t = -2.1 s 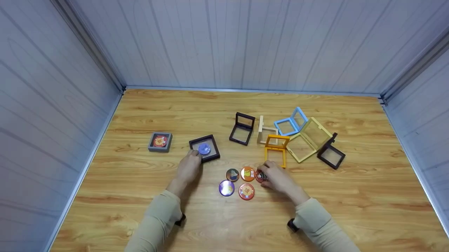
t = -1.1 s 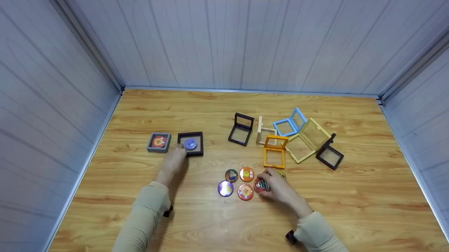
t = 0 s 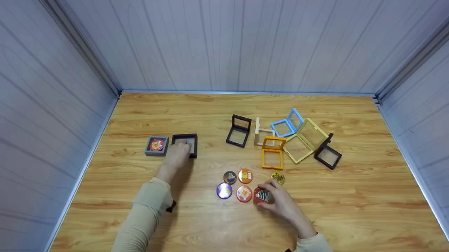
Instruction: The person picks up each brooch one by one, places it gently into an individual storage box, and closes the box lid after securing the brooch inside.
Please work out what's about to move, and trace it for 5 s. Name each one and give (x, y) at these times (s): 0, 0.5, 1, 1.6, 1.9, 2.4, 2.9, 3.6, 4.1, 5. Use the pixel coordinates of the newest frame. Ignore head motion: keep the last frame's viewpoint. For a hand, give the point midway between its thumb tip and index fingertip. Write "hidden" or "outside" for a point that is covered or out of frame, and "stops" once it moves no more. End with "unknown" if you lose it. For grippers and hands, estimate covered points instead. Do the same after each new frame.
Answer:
red brooch with tree design: (261, 195) (261, 197) (263, 199) (265, 198) (266, 198) (265, 198) (264, 194) (258, 181) (252, 168) (241, 159)
small black display box: (239, 132) (239, 132) (239, 132) (239, 133) (239, 133) (239, 135) (238, 138) (235, 144) (233, 151) (233, 155)
left hand: (185, 150) (209, 132) (228, 120) (236, 116) (234, 117) (231, 120) (228, 126) (223, 134) (223, 142) (223, 146)
right hand: (256, 194) (256, 195) (257, 197) (260, 197) (260, 197) (260, 197) (259, 193) (253, 179) (247, 167) (237, 157)

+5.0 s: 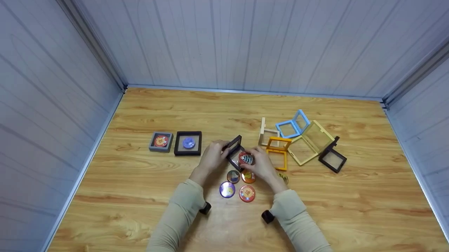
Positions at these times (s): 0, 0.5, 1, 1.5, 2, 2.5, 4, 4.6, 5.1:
left hand: (228, 145) (228, 146) (228, 146) (228, 145) (227, 146) (227, 146) (234, 154) (239, 163) (240, 166)
right hand: (241, 157) (237, 156) (236, 155) (235, 156) (241, 155) (250, 157) stops

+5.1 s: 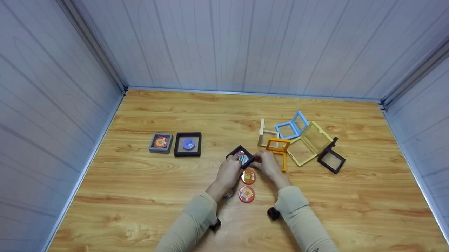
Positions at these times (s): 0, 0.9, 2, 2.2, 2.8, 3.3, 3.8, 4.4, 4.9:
red brooch with tree design: (241, 158) (239, 156) (221, 147) (219, 145) (216, 143) stops
small black display box: (241, 157) (238, 155) (221, 146) (219, 145) (217, 143) stops
left hand: (239, 167) (231, 164) (212, 152) (210, 151) (207, 148) (216, 143) (231, 147) (255, 145) (268, 141)
right hand: (249, 160) (249, 160) (260, 172) (266, 175) (277, 178) stops

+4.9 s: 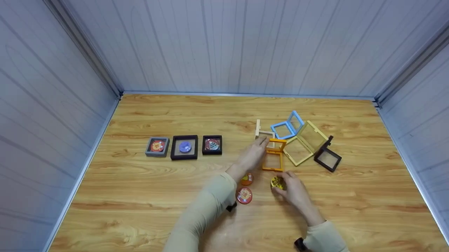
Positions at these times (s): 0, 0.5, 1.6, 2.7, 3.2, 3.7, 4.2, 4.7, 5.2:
yellow patterned brooch: (278, 183) (281, 181) (279, 169) (272, 170) (273, 169) (270, 171) stops
orange display box: (273, 155) (273, 155) (273, 161) (270, 166) (270, 166) (270, 166) (269, 168) (270, 169) (270, 172)
left hand: (264, 141) (265, 139) (264, 149) (262, 152) (262, 152) (261, 152) (261, 154) (261, 158) (264, 166)
right hand: (273, 180) (276, 179) (274, 167) (268, 168) (268, 168) (275, 171) (276, 176) stops

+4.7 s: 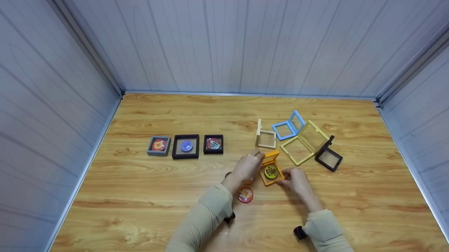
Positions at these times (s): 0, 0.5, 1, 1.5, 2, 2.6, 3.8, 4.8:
yellow patterned brooch: (271, 172) (271, 172) (271, 172) (272, 171) (270, 170) (260, 161) (245, 150) (239, 142)
orange display box: (271, 169) (271, 171) (272, 171) (272, 171) (270, 170) (260, 161) (245, 151) (239, 144)
left hand: (262, 157) (265, 165) (268, 173) (268, 176) (264, 175) (252, 168) (237, 156) (232, 147)
right hand: (275, 177) (276, 177) (277, 177) (277, 179) (278, 177) (284, 166) (258, 124) (260, 125)

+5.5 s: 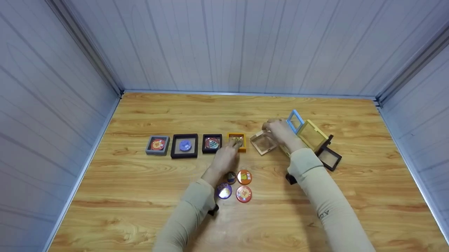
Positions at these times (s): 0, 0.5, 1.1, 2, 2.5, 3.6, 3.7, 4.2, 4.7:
beige display box: (265, 141) (265, 147) (266, 154) (271, 162) (271, 163) stops
orange brooch: (244, 177) (244, 177) (245, 177) (245, 176) (245, 177) (258, 171) (259, 171) (266, 170) (270, 170)
left hand: (235, 147) (240, 165) (245, 173) (245, 176) (245, 176) (258, 170) (260, 169) (266, 168) (271, 167)
right hand: (260, 131) (262, 134) (268, 140) (274, 150) (274, 150) (280, 155) (280, 155) stops

